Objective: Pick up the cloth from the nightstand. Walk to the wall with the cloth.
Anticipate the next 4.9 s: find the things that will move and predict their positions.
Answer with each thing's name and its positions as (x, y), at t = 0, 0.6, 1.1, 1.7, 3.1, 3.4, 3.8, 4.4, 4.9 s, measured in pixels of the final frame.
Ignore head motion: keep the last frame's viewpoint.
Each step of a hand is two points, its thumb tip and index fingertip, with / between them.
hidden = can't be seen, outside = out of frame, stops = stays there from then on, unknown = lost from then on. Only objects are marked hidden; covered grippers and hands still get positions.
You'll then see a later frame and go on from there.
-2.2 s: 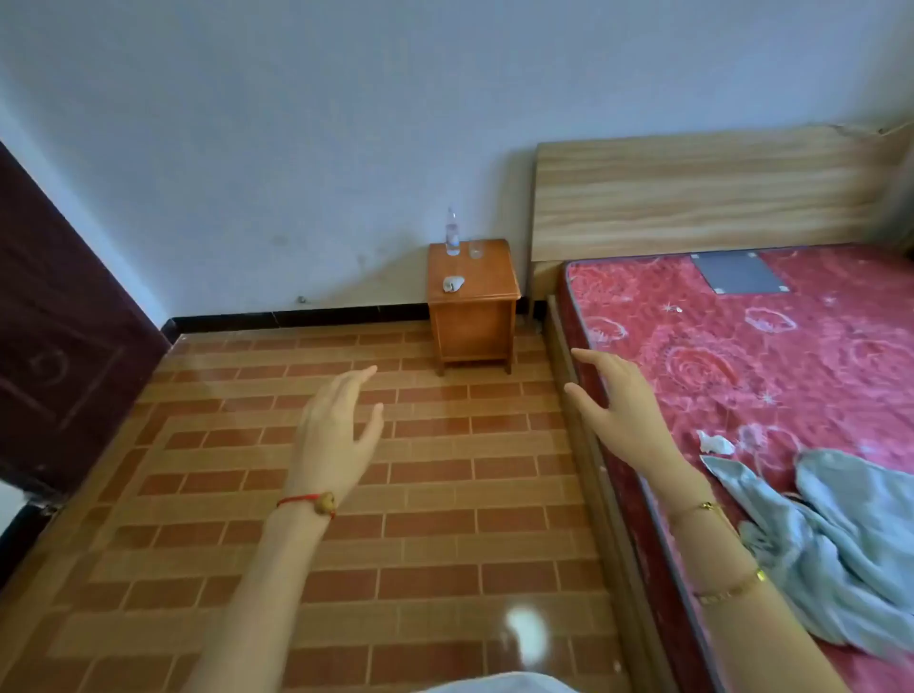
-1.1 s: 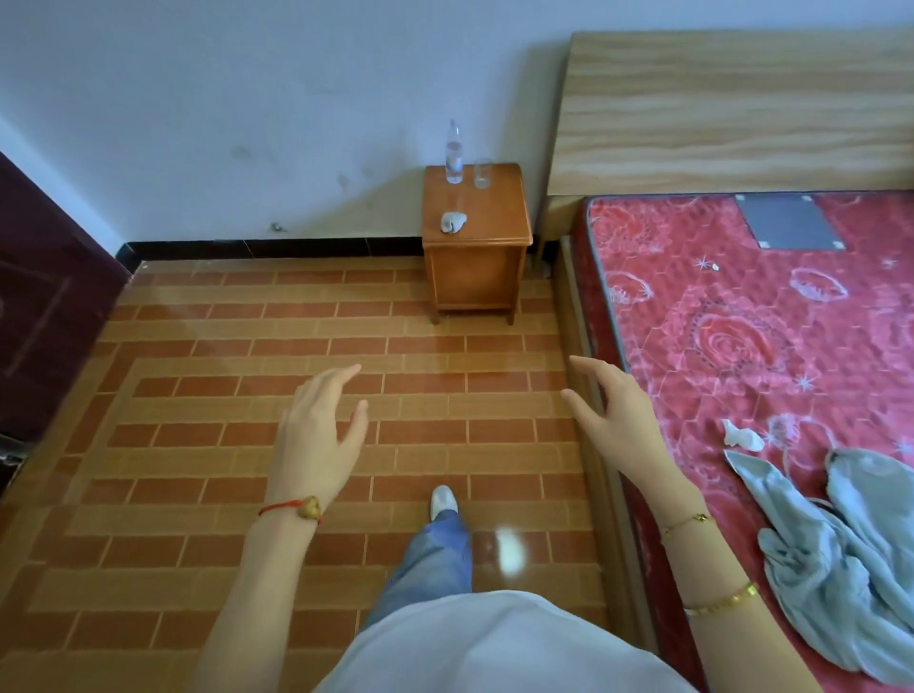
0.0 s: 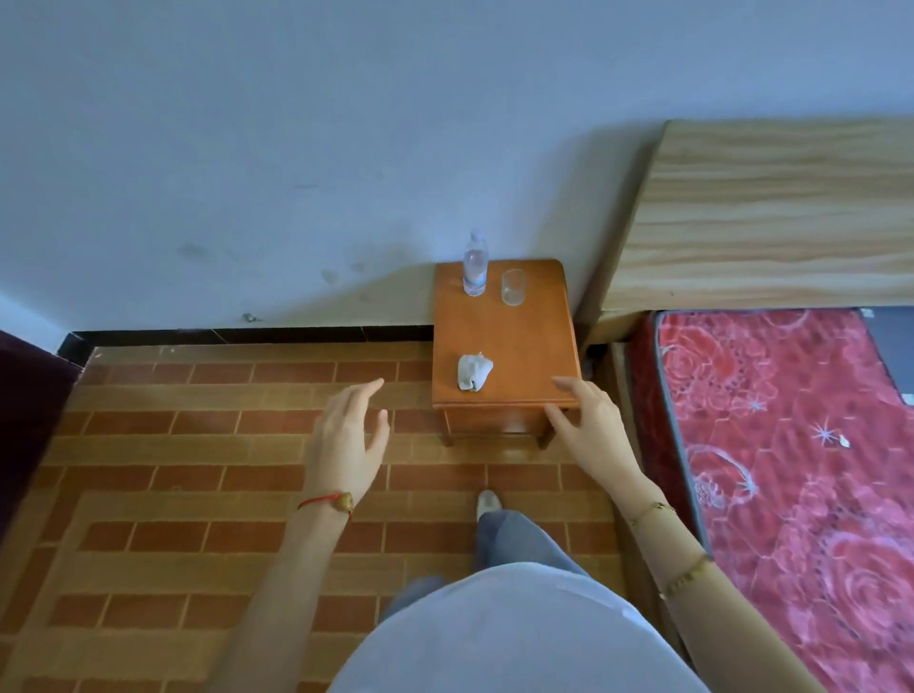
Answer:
small gray cloth: (474, 372) (474, 372) (469, 370) (474, 350) (227, 475) (28, 683) outside outside outside
left hand: (380, 413)/(379, 385) (419, 351)/(411, 337) (437, 390)/(427, 389) (417, 361)/(414, 352) outside/(111, 681) outside outside unknown
right hand: (548, 404)/(554, 380) (492, 339)/(500, 336) (467, 368)/(486, 364) (475, 345)/(477, 345) (209, 462)/(207, 462) outside/(6, 676) outside outside unknown

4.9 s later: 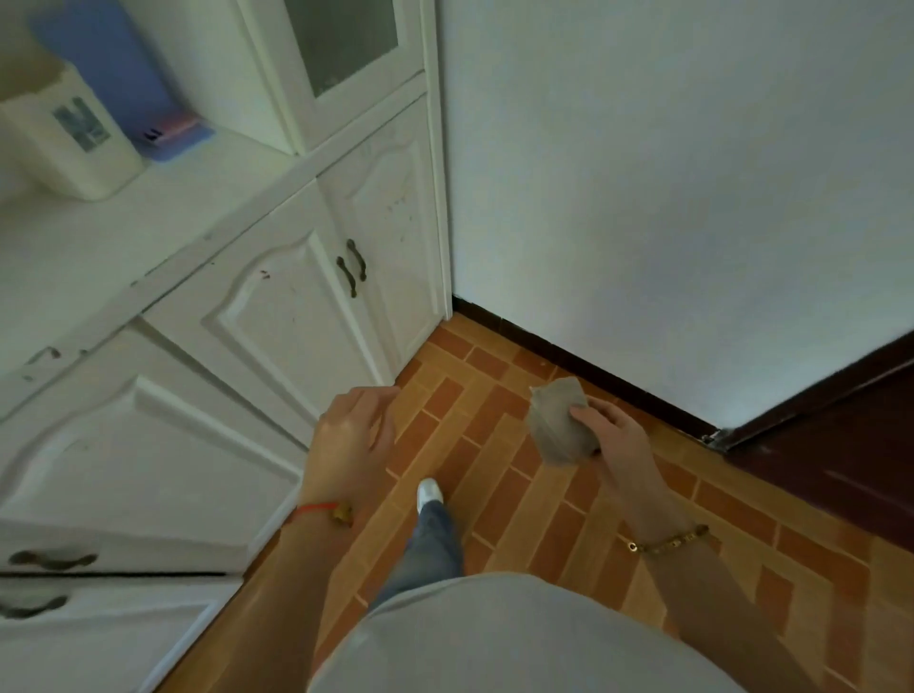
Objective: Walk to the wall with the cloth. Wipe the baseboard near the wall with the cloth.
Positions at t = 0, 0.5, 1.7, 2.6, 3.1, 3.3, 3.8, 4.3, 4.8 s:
small gray cloth: (560, 421) (495, 287) (490, 272) (464, 332) (458, 326) (456, 324) (455, 321) (477, 332) (485, 336)
left hand: (385, 414)/(395, 397) (366, 245)/(375, 243) (443, 257)/(448, 263) (446, 345)/(450, 338) stops
right hand: (569, 408)/(573, 398) (503, 275)/(507, 276) (493, 265)/(499, 267) (461, 336)/(466, 328) (456, 333)/(457, 326) (454, 330)/(456, 324) (454, 329)/(456, 323) (475, 336)/(479, 332) (482, 338)/(489, 336)

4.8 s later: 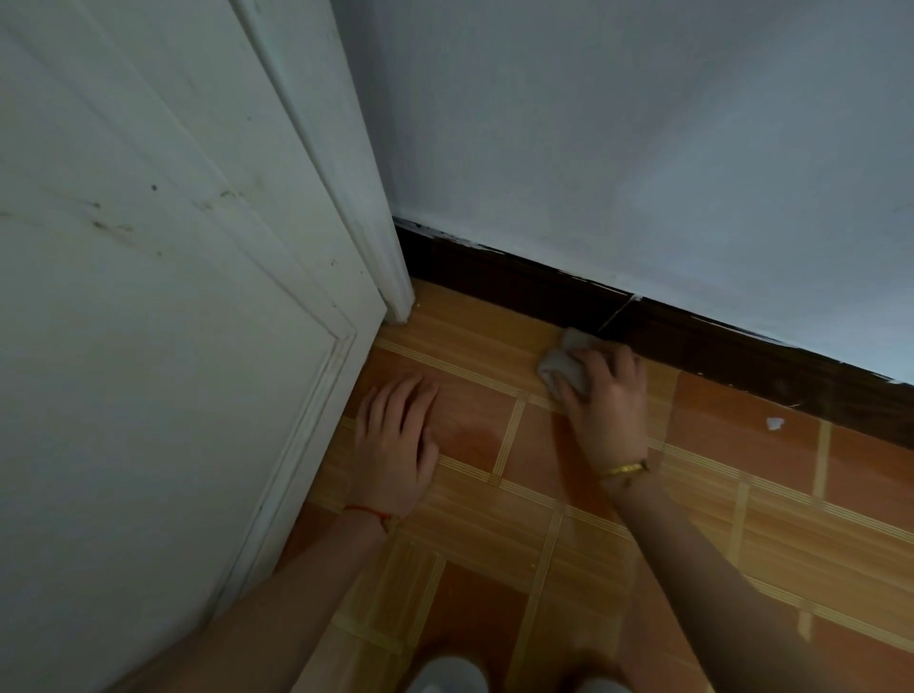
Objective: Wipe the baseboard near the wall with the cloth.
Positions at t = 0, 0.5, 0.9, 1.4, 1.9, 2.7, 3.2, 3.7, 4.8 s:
small gray cloth: (567, 363) (533, 302) (555, 314) (515, 301) (467, 288) (466, 281) (561, 317) (615, 356) (442, 311)
right hand: (560, 374)/(579, 358) (536, 292)/(554, 303) (545, 319)/(573, 309) (504, 310)/(529, 297) (463, 295)/(484, 293) (464, 284)/(482, 290) (555, 317)/(572, 323) (607, 364)/(626, 352) (445, 341)/(445, 316)

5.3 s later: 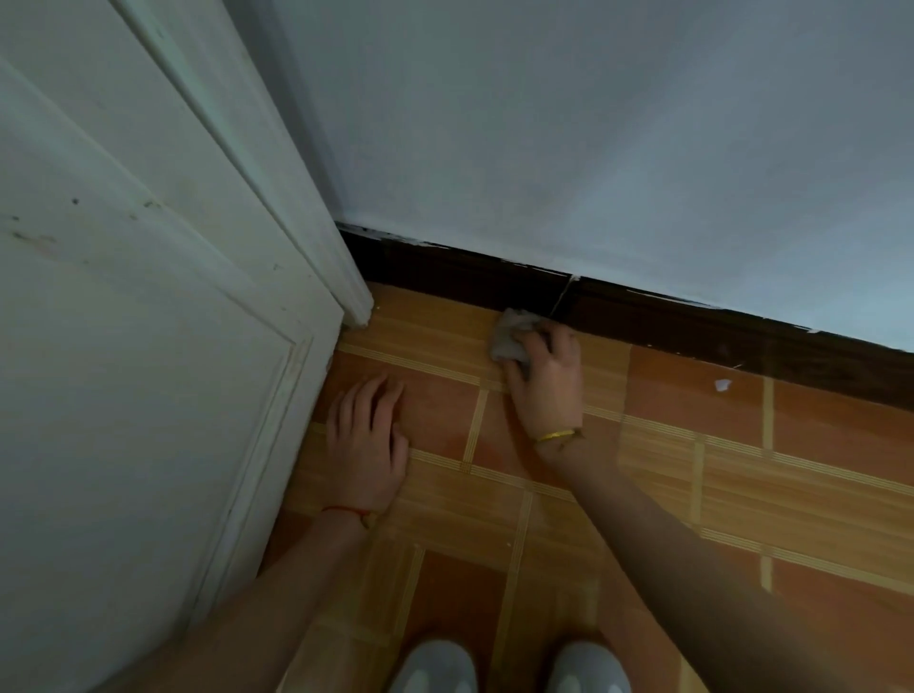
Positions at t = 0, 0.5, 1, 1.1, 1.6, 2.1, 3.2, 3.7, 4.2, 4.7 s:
small gray cloth: (513, 336) (628, 360) (527, 328) (556, 321) (522, 305) (583, 315) (575, 331) (482, 285) (566, 313) (670, 335)
left hand: (395, 426)/(395, 388) (462, 413)/(457, 378) stops
right hand: (510, 362)/(517, 338) (622, 383)/(638, 364) (524, 351)/(535, 329) (552, 329)/(571, 316) (507, 314)/(536, 301) (571, 326)/(597, 314) (567, 344)/(592, 329) (475, 303)/(493, 281) (558, 324)/(579, 308) (674, 341)/(691, 337)

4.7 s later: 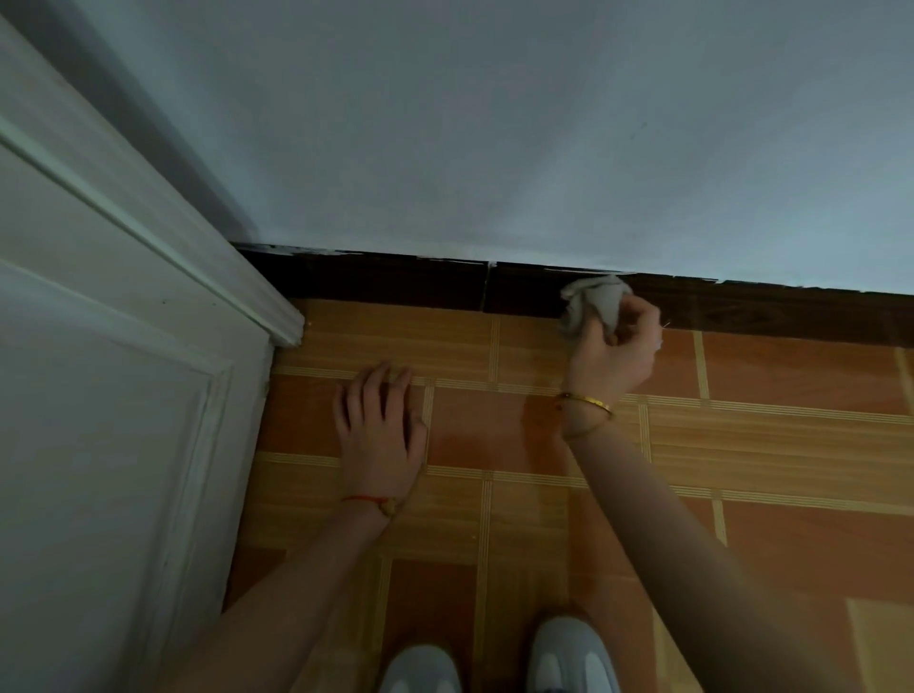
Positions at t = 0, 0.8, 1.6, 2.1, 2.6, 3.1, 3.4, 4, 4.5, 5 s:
small gray cloth: (593, 303) (603, 311) (520, 326) (617, 334) (566, 331) (569, 347) (715, 350) (655, 342) (638, 346) (671, 319)
left hand: (411, 412)/(401, 375) (471, 417)/(463, 380) (471, 418)/(465, 379) (472, 414)/(467, 380) (472, 417)/(466, 381) (514, 404)/(507, 371) (537, 409)/(529, 375) (536, 406)/(528, 372) (538, 407)/(525, 374) (542, 413)/(531, 375)
right hand: (597, 309)/(613, 302) (596, 321)/(621, 303) (522, 345)/(531, 319) (622, 354)/(633, 332) (574, 355)/(579, 326) (582, 373)/(582, 346) (722, 371)/(734, 349) (663, 369)/(670, 341) (649, 366)/(652, 343) (664, 326)/(699, 302)

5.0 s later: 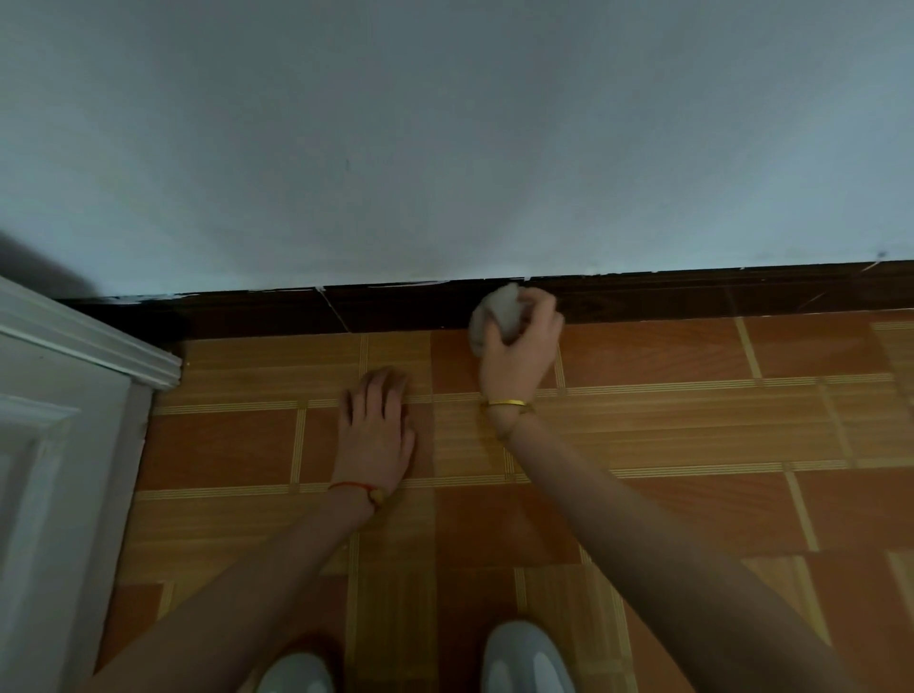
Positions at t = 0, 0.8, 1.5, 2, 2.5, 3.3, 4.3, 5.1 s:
small gray cloth: (496, 316) (475, 313) (494, 322) (474, 331) (528, 310) (450, 310) (537, 337) (622, 334)
left hand: (405, 419)/(400, 384) (411, 417)/(399, 384) (407, 419)/(398, 381) (407, 421)/(398, 383) (406, 418)/(397, 384) (407, 420)/(396, 383) (439, 408)/(438, 381) (482, 404)/(477, 373)
right hand: (491, 322)/(516, 297) (475, 321)/(489, 294) (493, 338)/(505, 309) (475, 349)/(485, 318) (522, 324)/(544, 299) (452, 327)/(463, 296) (559, 362)/(552, 331) (622, 346)/(635, 331)

